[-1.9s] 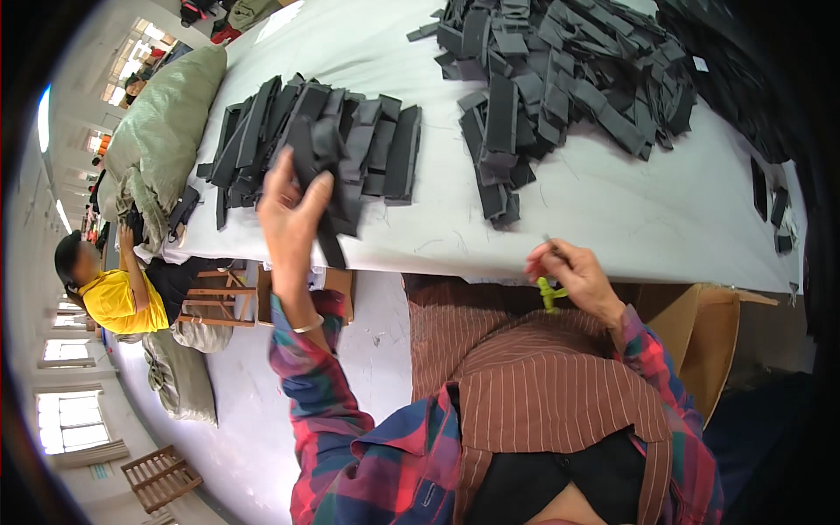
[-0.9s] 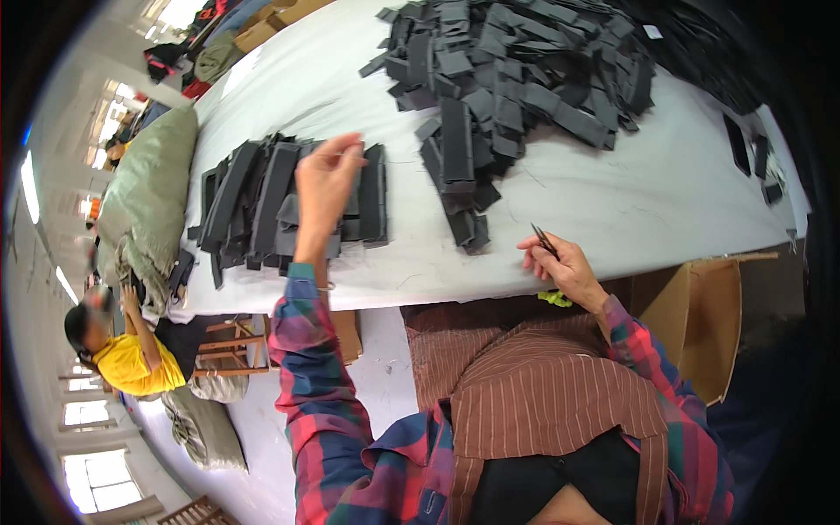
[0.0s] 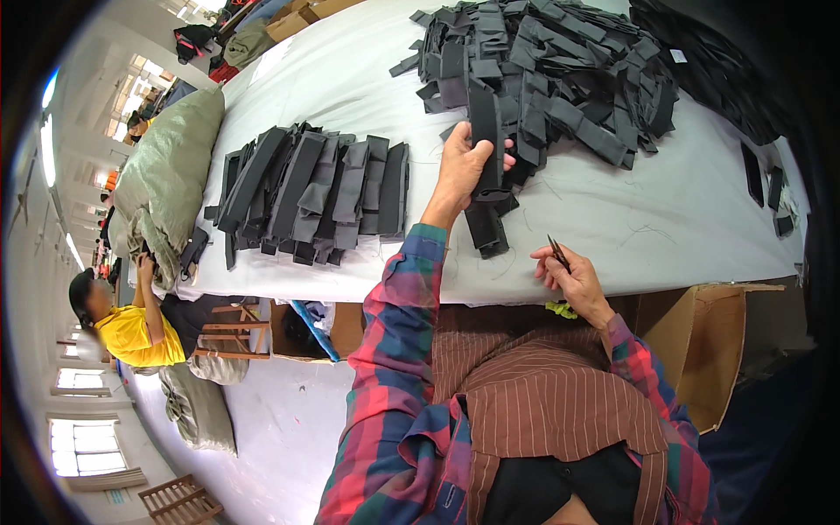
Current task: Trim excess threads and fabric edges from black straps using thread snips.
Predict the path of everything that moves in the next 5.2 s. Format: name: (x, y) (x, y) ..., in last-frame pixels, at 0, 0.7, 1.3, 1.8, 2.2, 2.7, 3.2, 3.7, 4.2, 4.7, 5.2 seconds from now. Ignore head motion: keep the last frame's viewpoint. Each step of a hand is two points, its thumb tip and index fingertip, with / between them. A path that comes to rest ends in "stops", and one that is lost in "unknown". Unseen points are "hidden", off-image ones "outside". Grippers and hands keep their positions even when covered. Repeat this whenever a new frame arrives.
thread snips with yellow-green ribbon: (559, 255) (546, 170) (349, 135) (304, 126) (309, 127) (308, 128) (382, 144) (568, 182) (567, 194) (506, 86) (477, 71)
black fabric strap: (487, 142) (484, 154) (465, 92) (465, 92) (465, 92) (465, 92) (465, 92) (465, 92) (468, 132) (472, 154) (457, 131)
left hand: (491, 143)/(490, 134) (468, 151)/(498, 163) (278, 175)/(263, 159) (287, 179)/(271, 163) (288, 179)/(271, 163) (285, 181)/(270, 165) (283, 182)/(267, 165) (468, 163)/(452, 138) (460, 138)/(449, 138) (464, 118)/(460, 115) (429, 96)/(436, 105)
right hand: (546, 260)/(532, 258) (544, 179)/(537, 159) (339, 147)/(337, 135) (301, 135)/(297, 127) (307, 134)/(303, 127) (307, 135)/(304, 128) (373, 156)/(372, 146) (555, 189)/(556, 174) (558, 204)/(556, 187) (503, 93)/(500, 80) (471, 74)/(468, 62)

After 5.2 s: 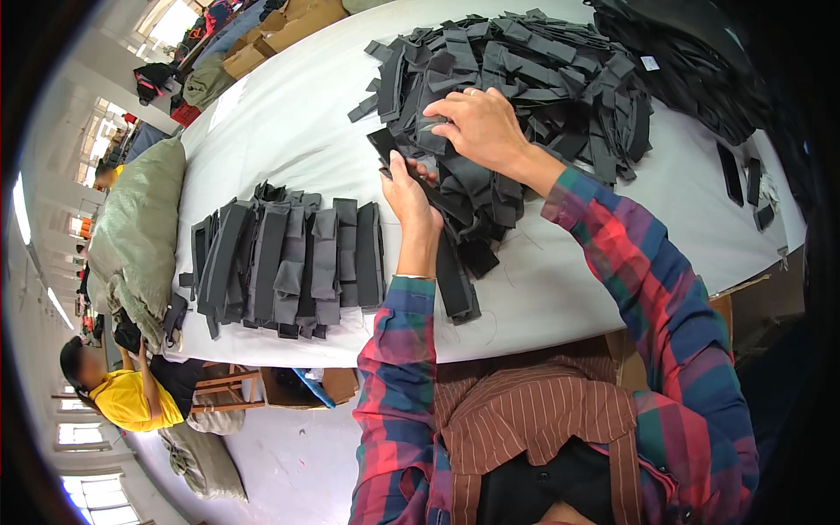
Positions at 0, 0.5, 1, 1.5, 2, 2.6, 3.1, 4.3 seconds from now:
thread snips with yellow-green ribbon: (444, 121) (428, 122) (449, 125) (451, 117) (465, 117) (516, 152) (511, 166) (463, 234)
black fabric strap: (427, 188) (435, 200) (441, 205) (440, 196) (473, 205) (485, 210) (496, 213) (432, 273)
left hand: (394, 152)/(402, 161) (420, 166)/(442, 160) (408, 170)/(435, 171) (407, 161)/(433, 155) (482, 178)/(487, 185) (472, 218)/(480, 186) (483, 222)/(488, 190) (392, 247)/(420, 234)
right hand: (437, 126)/(432, 111) (424, 126)/(419, 120) (451, 128)/(445, 120) (454, 119)/(450, 114) (467, 113)/(463, 109) (513, 157)/(519, 155) (507, 170)/(511, 167) (466, 240)/(465, 231)

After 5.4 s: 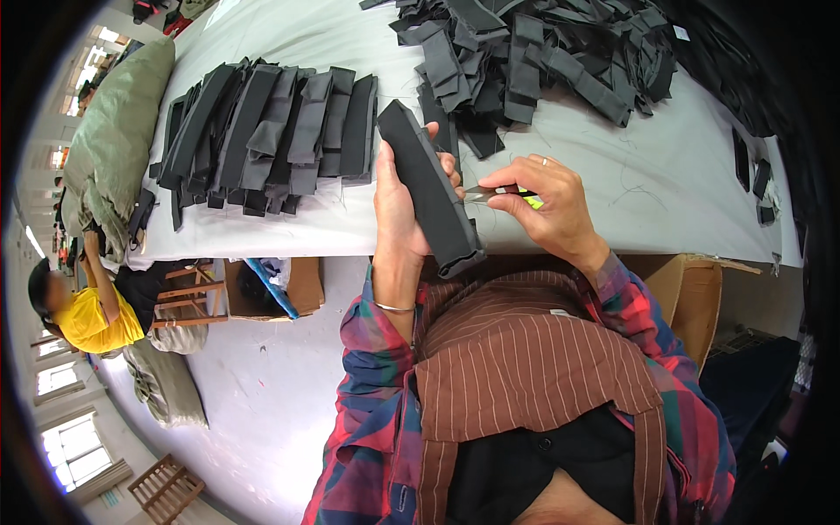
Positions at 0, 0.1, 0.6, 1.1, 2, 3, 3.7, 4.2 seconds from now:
thread snips with yellow-green ribbon: (496, 192) (495, 195) (493, 206) (494, 214) (489, 227) (483, 203) (485, 163) (479, 176)
black fabric strap: (429, 188) (430, 189) (431, 197) (438, 199) (448, 204) (449, 207) (460, 218) (465, 231)
left hand: (379, 141)/(435, 127) (379, 142)/(436, 128) (378, 147)/(440, 137) (389, 148)/(450, 139) (411, 144)/(473, 148) (400, 158)/(458, 140) (420, 164)/(468, 146) (435, 183)/(477, 191)
right hand: (489, 201)/(492, 187) (489, 207)/(492, 189) (491, 215)/(488, 200) (493, 224)/(490, 208) (494, 235)/(488, 226) (478, 209)/(481, 197) (495, 168)/(497, 157) (476, 178)/(479, 170)

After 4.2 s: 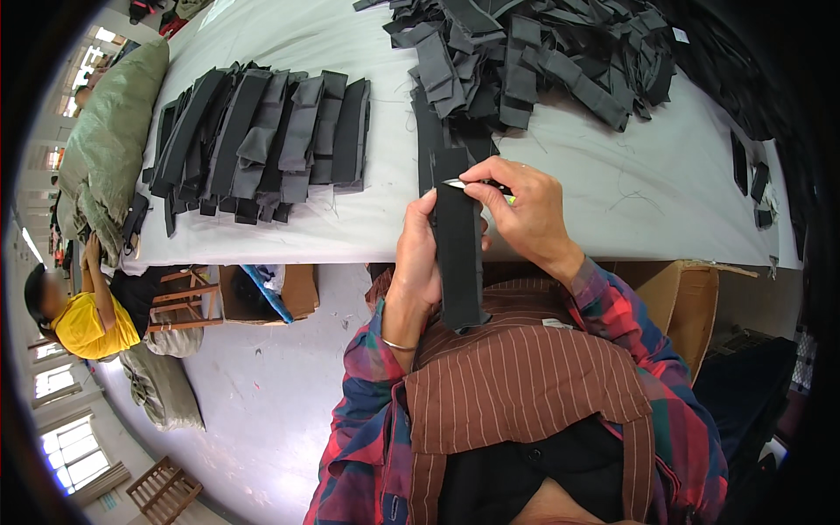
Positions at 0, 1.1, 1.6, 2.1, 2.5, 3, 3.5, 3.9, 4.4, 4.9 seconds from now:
thread snips with yellow-green ribbon: (472, 185) (508, 172) (507, 173) (499, 155) (550, 109) (509, 167) (498, 210) (477, 247) (504, 191) (523, 113)
black fabric strap: (458, 240) (452, 262) (457, 262) (463, 248) (489, 214) (432, 199) (444, 210) (448, 215) (463, 221) (461, 193)
left hand: (428, 191)/(471, 200) (444, 215)/(457, 186) (452, 218)/(463, 188) (446, 192)/(468, 176) (460, 248)/(461, 205) (412, 203)/(452, 198) (416, 200)/(469, 215) (414, 191)/(455, 196) (471, 220)/(485, 221) (453, 226)/(444, 196)
right hand: (470, 187)/(473, 179) (509, 181)/(507, 165) (502, 173)/(505, 167) (474, 181)/(478, 177) (515, 132)/(516, 125) (478, 191)/(476, 148) (467, 235)/(463, 221) (470, 236)/(441, 224) (488, 189)/(483, 178) (482, 133)/(476, 141)

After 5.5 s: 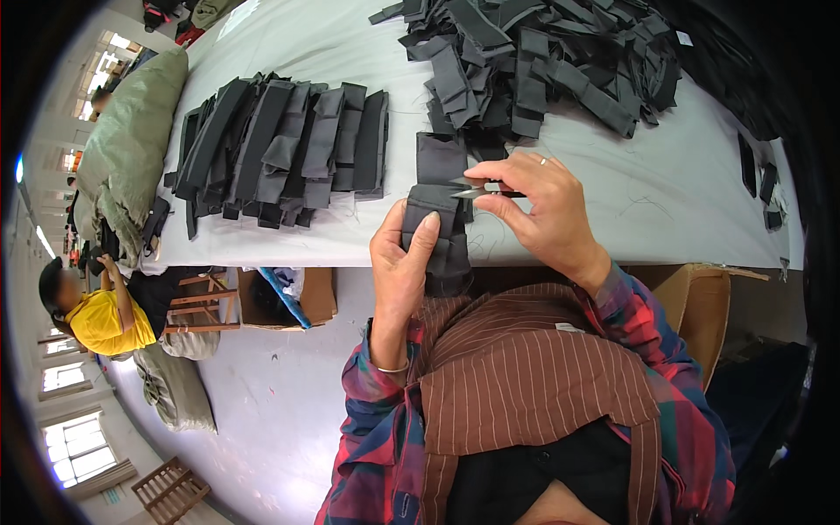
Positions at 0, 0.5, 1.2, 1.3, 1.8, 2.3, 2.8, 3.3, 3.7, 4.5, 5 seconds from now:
thread snips with yellow-green ribbon: (486, 188) (490, 201) (489, 216) (486, 217) (478, 209) (484, 212) (483, 215) (489, 198) (497, 187) (467, 201) (465, 208)
black fabric strap: (438, 214) (449, 225) (448, 229) (450, 230) (455, 225) (455, 228) (455, 228) (453, 202) (457, 175) stops
left hand: (434, 214)/(439, 204) (446, 220)/(450, 208) (445, 222)/(450, 213) (446, 223)/(451, 216) (463, 237)/(451, 233) (454, 244)/(445, 233) (455, 244)/(446, 233) (454, 229)/(456, 218) (442, 223)/(435, 216) (443, 229)/(438, 229) (445, 233)/(442, 235)
right hand: (479, 201)/(478, 177) (481, 210)/(467, 189) (487, 224)/(481, 206) (488, 224)/(483, 209) (482, 216)/(478, 200) (482, 220)/(483, 207) (480, 222)/(486, 209) (477, 208)/(479, 186) (483, 201)/(480, 179) (463, 207)/(468, 196) (462, 211)/(465, 204)

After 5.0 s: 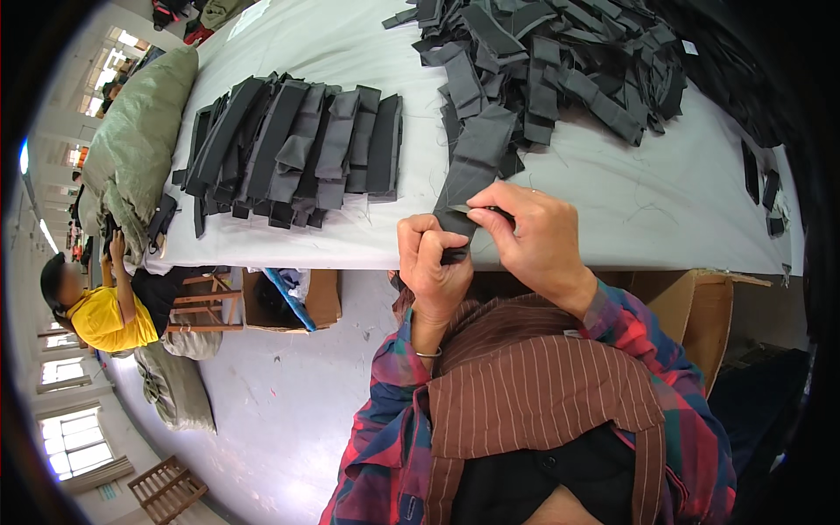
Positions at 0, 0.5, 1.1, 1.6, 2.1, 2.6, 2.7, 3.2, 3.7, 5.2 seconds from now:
thread snips with yellow-green ribbon: (480, 210) (476, 212) (480, 222) (478, 221) (501, 198) (507, 213) (505, 221) (523, 231) (520, 203) (551, 225)
black fabric strap: (471, 177) (476, 178) (444, 188) (445, 187) (458, 184) (463, 202) (464, 199) (475, 200) (472, 198) (494, 223)
left hand: (459, 235)/(457, 237) (462, 238)/(461, 240) (436, 232)/(426, 233) (439, 231)/(429, 231) (445, 226)/(424, 228) (463, 228)/(448, 185) (466, 232)/(453, 181) (454, 219)/(474, 206) (478, 225)/(487, 207) (466, 230)/(458, 185)
right hand: (477, 213)/(481, 206) (470, 213)/(479, 210) (481, 230)/(487, 219) (481, 229)/(487, 217) (494, 212)/(501, 194) (501, 230)/(495, 198) (499, 236)/(493, 208) (512, 237)/(505, 229) (500, 204)/(506, 207) (520, 234)/(517, 217)

